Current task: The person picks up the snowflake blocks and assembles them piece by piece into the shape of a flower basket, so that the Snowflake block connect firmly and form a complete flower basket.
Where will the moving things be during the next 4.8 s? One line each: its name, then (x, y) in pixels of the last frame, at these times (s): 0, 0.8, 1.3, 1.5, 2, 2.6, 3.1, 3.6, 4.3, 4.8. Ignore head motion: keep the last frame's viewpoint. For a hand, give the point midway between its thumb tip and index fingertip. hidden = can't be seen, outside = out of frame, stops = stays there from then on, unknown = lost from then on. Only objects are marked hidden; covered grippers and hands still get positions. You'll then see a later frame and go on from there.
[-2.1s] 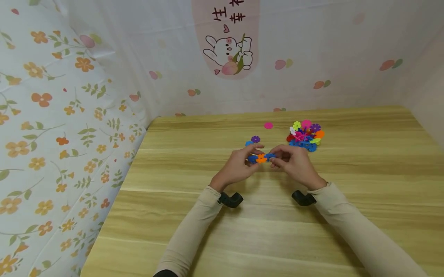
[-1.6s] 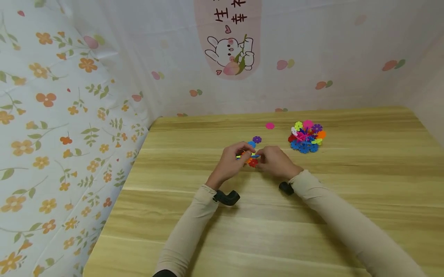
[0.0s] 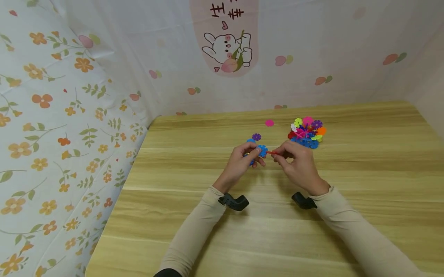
snowflake block chain (basket handle): (257, 155) (250, 154) (245, 152) (244, 151) (255, 154) (256, 156) (242, 149) (242, 149) (242, 155) (241, 156)
red snowflake block: (271, 153) (264, 156) (255, 147) (257, 147) (265, 154) (264, 156) (247, 148) (246, 146) hidden hidden
yellow snowflake block: hidden hidden hidden (261, 160) (275, 160) (273, 157) (256, 148) stops
left hand: (264, 151) (258, 152) (254, 140) (260, 145) (270, 155) (271, 158) (255, 150) (256, 148) (256, 146) (253, 149)
right hand: (276, 156) (266, 158) (253, 156) (262, 163) (276, 162) (277, 157) (260, 154) (245, 155) (255, 170) (259, 167)

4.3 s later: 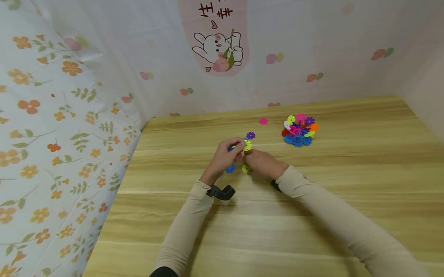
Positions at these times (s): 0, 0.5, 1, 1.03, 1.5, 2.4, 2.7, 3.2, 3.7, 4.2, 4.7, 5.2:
snowflake block chain (basket handle): (235, 154) (234, 156) (241, 159) (241, 159) (240, 161) (235, 160) (242, 153) (249, 158) (251, 161) (226, 152) (227, 158) (235, 160)
yellow snowflake block: (247, 145) (247, 147) (252, 148) (252, 148) (252, 150) (242, 152) (243, 156) (248, 162) (249, 161) (223, 150) (227, 154) hidden
yellow snowflake block: (246, 168) (251, 164) (260, 152) (260, 152) (258, 153) (249, 150) (251, 149) (255, 155) (257, 160) (231, 146) (234, 151) hidden
purple snowflake block: (250, 135) (250, 135) (250, 135) (250, 135) (250, 135) (262, 159) (266, 165) (267, 152) (265, 156) (240, 143) (243, 149) (252, 152)
blue snowflake block: (243, 141) (243, 141) (243, 141) (243, 141) (243, 141) (243, 141) (243, 141) (243, 141) (243, 141) (249, 152) (253, 160) (258, 166)
left hand: (249, 145) (246, 148) (252, 149) (252, 149) (252, 150) (251, 146) (261, 153) (264, 160) (266, 161) (242, 145) (245, 152) (251, 152)
right hand: (250, 169) (253, 165) (262, 154) (262, 154) (259, 154) (267, 159) (269, 165) (269, 155) (267, 159) (252, 151) (258, 160) (261, 167)

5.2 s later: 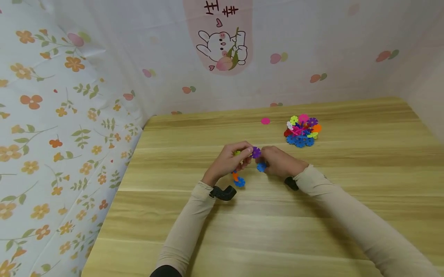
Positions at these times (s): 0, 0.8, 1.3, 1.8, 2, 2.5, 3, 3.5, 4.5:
blue snowflake block: (262, 166) (265, 153) (266, 155) (263, 158) (261, 156) (259, 157) (258, 156) (262, 159) (262, 162)
pink snowflake block: (265, 121) (265, 121) (265, 121) (265, 121) (265, 121) (264, 120) (266, 153) (271, 162) (271, 165)
left hand: (255, 152) (255, 150) (257, 150) (258, 153) (256, 153) (252, 154) (251, 153) (258, 156) (263, 161)
right hand: (264, 167) (265, 157) (267, 155) (269, 160) (265, 160) (266, 137) (268, 153) (274, 162) (273, 168)

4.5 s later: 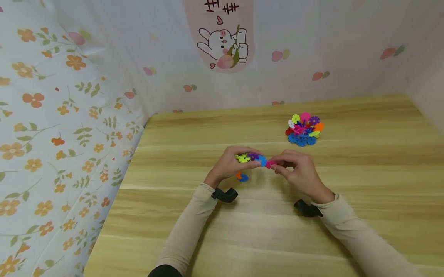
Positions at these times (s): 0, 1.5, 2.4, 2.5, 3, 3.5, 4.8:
snowflake block chain (basket handle): (245, 159) (259, 146) (255, 142) (255, 139) (256, 135) stops
red snowflake block: hidden (249, 149) (247, 140) (247, 138) (249, 134) stops
yellow snowflake block: (242, 158) (254, 142) (255, 139) (254, 136) (255, 132) stops
yellow snowflake block: hidden (263, 142) (261, 141) (260, 138) (261, 134) hidden (262, 134)
purple snowflake block: (253, 156) (272, 142) (267, 144) (265, 140) (267, 137) hidden (268, 137)
blue snowflake block: (262, 161) (278, 148) (268, 149) (267, 145) (269, 143) hidden (270, 143)
pink snowflake block: (271, 164) (283, 155) (270, 156) (268, 150) (271, 148) stops
multicolored snowflake block basket: (305, 129) (305, 129) (305, 129) (305, 129) (305, 129) (305, 129) (268, 174)
left hand: (263, 160) (249, 159) (243, 152) (243, 149) (241, 138) (286, 133) (257, 168)
right hand: (273, 167) (287, 154) (274, 155) (272, 150) (283, 145) (332, 114) (284, 167)

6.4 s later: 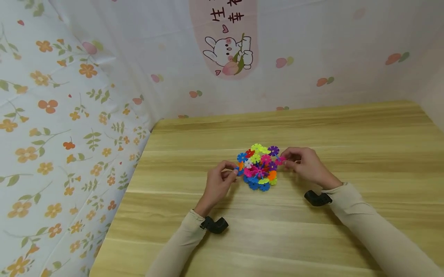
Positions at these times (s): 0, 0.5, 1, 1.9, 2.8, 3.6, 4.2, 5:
right hand: (286, 162) (283, 163) (282, 164) (279, 166) (278, 165) (278, 169) (253, 169) (250, 172)

